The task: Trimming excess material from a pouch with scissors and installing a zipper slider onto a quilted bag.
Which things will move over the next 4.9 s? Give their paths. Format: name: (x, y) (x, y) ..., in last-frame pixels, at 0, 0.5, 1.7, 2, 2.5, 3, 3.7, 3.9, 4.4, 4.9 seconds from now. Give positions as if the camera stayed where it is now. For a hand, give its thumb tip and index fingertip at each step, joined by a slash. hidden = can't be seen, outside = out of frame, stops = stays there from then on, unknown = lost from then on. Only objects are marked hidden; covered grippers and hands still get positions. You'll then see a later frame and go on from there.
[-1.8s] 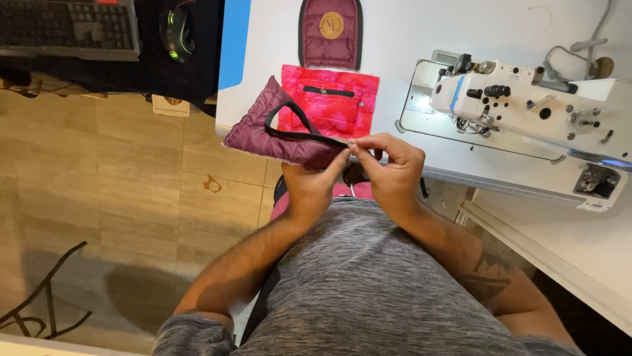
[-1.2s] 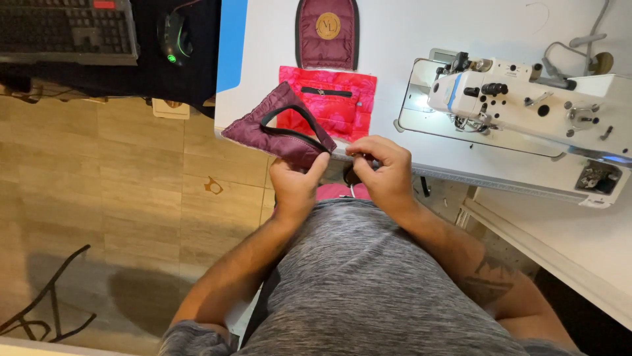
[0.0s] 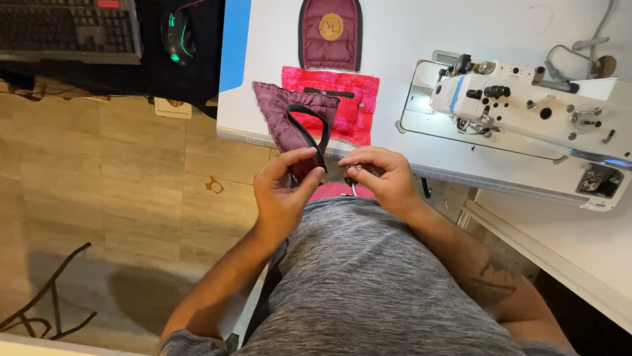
maroon quilted U-shaped panel with zipper tape: (288, 125) (294, 123) (305, 118) (302, 116) (296, 126) (295, 128) (295, 127) (295, 127) (288, 133) (308, 126)
left hand: (326, 169)/(314, 149) (329, 163)/(322, 144) (347, 167)/(340, 144) (343, 165)/(341, 148) (342, 164)/(339, 150) (344, 161)/(342, 148) (353, 164)/(353, 152) (351, 166)/(352, 152) (349, 171)/(353, 161) (352, 175)/(357, 149)
right hand: (345, 170)/(343, 164) (342, 174)/(343, 166) (351, 168)/(356, 159) (353, 167)/(358, 159) (351, 164)/(354, 159) (350, 160)/(351, 159) (362, 162)/(362, 163) (362, 162)/(363, 163) (360, 167)/(364, 166) (363, 165)/(363, 160)

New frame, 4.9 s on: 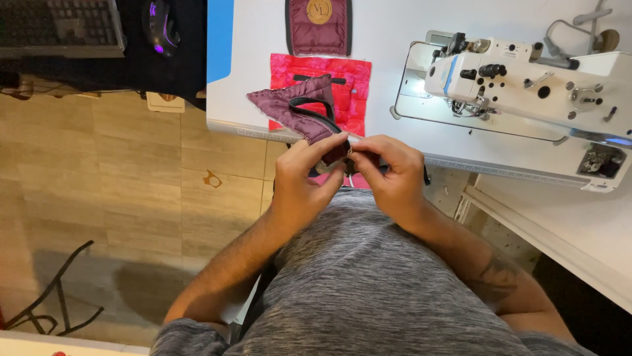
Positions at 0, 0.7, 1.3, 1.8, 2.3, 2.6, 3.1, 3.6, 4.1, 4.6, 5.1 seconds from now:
maroon quilted U-shaped panel with zipper tape: (298, 113) (296, 114) (307, 128) (315, 126) (289, 126) (265, 67) (310, 45) (309, 26) stops
small metal zipper slider: (351, 151) (355, 158) (362, 160) (359, 156) (362, 146) hidden hidden hidden hidden hidden hidden
left hand: (342, 162)/(345, 135) (333, 154)/(343, 146) (349, 158)/(348, 151) (353, 158)/(354, 153) (311, 151)/(310, 146) (322, 105)/(323, 102) (293, 116)/(291, 115) (343, 192)/(344, 191) (345, 197)/(349, 194) (337, 165)/(343, 162) (328, 174)/(332, 172)
right hand: (353, 151)/(352, 146) (355, 163)/(360, 153) (367, 160)/(366, 154) (359, 159)/(361, 152) (366, 148)/(362, 143) (347, 146)/(343, 143) (357, 152)/(356, 145) (381, 86)/(380, 86) (387, 90)/(393, 93) (384, 97)/(386, 97) (381, 109)/(379, 107)

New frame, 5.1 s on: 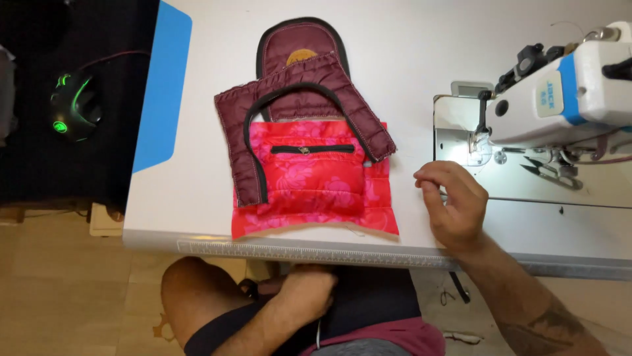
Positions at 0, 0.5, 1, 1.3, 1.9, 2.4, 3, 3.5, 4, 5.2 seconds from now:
maroon quilted U-shaped panel with zipper tape: (294, 81) (315, 78) (320, 75) (298, 53) (274, 14) (172, 165) (257, 218) (267, 246) (253, 232) (231, 197)
maroon quilted flap with round logo patch: (300, 51) (300, 51) (300, 51) (301, 88) (305, 65) (243, 95) (320, 131) (318, 166) (320, 171) (295, 234)
small metal zipper slider: hidden (402, 165) (404, 160) (405, 159) (411, 153) (392, 163) (367, 132) (356, 146) (361, 158) (342, 225)
left hand: (341, 303)/(347, 296) (323, 123)/(343, 115) (322, 89)/(330, 40) (305, 69)/(306, 26) (281, 14)/outside (167, 152)/(128, 147) (248, 212)/(232, 204) (232, 183)/(197, 166) (256, 149)/(247, 115) (249, 199)/(248, 198)
right hand: (427, 175)/(421, 172) (402, 165)/(405, 160) (409, 162)/(407, 162) (409, 160)/(407, 158) (414, 156)/(412, 152) (392, 168)/(389, 160) (365, 140)/(364, 125) (357, 153)/(357, 138) (357, 169)/(358, 154) (342, 232)/(344, 220)

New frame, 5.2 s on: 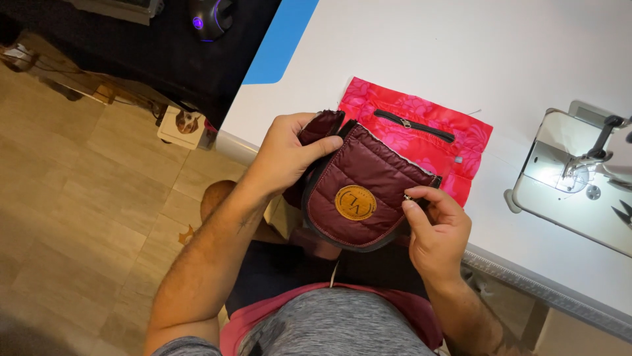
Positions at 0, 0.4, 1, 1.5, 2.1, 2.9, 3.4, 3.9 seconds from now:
maroon quilted U-shaped panel with zipper tape: (311, 138) (327, 171) (351, 215) (354, 220) (357, 222) (354, 220) (358, 223) (360, 222)
maroon quilted flap with round logo patch: (365, 188) (361, 206) (363, 241) (367, 245) (370, 243) (370, 243) (380, 238) (386, 238)
small metal zipper slider: (407, 197) (444, 215) (403, 211) (393, 217) (391, 217) (388, 221) (396, 219) (399, 213)
left hand: (340, 140)/(339, 140) (351, 180)/(339, 188) (378, 228)/(378, 220) (378, 229)/(378, 227) (379, 229)/(371, 235) (381, 225)/(382, 224) stops
right hand: (405, 203)/(410, 193) (445, 213)/(450, 210) (399, 217)/(408, 207) (391, 217)/(402, 216) (394, 212)/(398, 214) (389, 238)/(406, 230) (404, 216)/(409, 212) (413, 211)/(419, 210)

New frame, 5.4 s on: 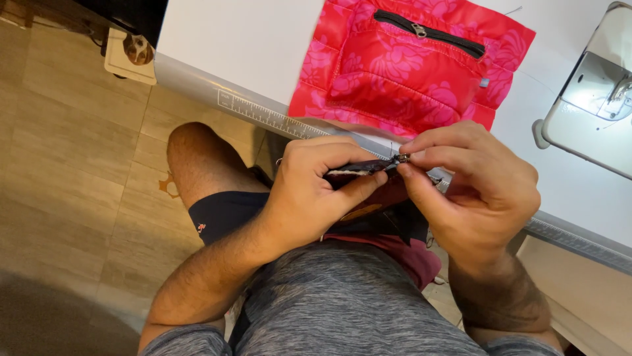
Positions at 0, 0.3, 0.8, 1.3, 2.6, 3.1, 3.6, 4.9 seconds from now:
maroon quilted U-shaped panel with zipper tape: (354, 171) (354, 173) (358, 176) (358, 178) (361, 184) (358, 181) stops
small metal zipper slider: (401, 158) (399, 160) (399, 163) (399, 169) (405, 175) stops
left hand: (387, 175)/(385, 165) (387, 176)/(387, 166) (386, 178)/(385, 173) (387, 188)/(386, 186) (380, 187)/(387, 187) (381, 186)/(386, 184) (382, 183)/(391, 174) (387, 181)/(390, 175)
right hand: (400, 152)/(415, 159) (400, 154)/(412, 160) (405, 154)/(410, 160) (413, 161)/(406, 164) (406, 168)/(410, 164) (401, 167)/(409, 161) (403, 165)/(420, 169) (409, 170)/(421, 175)

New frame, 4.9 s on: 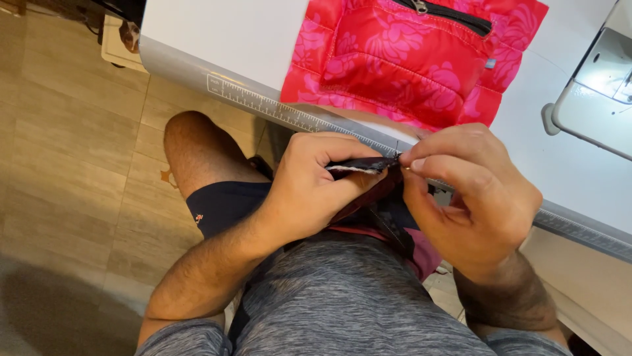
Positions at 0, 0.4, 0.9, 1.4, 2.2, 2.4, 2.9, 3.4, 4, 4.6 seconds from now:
maroon quilted U-shaped panel with zipper tape: (357, 167) (353, 169) (343, 168) stops
maroon quilted flap with round logo patch: (373, 198) (382, 198) (386, 199) (416, 204) (422, 207) (418, 210) (408, 211) (409, 212) (411, 216) (413, 219)
small metal zipper slider: (401, 161) (397, 166) (387, 168) (382, 173) (383, 179) (382, 178) (378, 181) (376, 181) (372, 182) (373, 187)
left hand: (384, 171)/(388, 164) (388, 173)/(388, 167) (379, 174)/(377, 173) (374, 182)/(368, 187) (376, 184)/(367, 194) (375, 181)/(374, 175) (376, 173)/(376, 168) (375, 174)/(369, 180) (373, 174)/(367, 177) (373, 174)/(355, 192)
right hand: (407, 158)/(419, 164) (425, 169)/(427, 147) (414, 175)/(407, 172) (403, 181)/(427, 138) (398, 176)/(391, 168) (394, 172)/(388, 165) (388, 175)/(385, 169) (389, 186)/(401, 151) (391, 190)/(402, 157) (391, 192)/(410, 155)

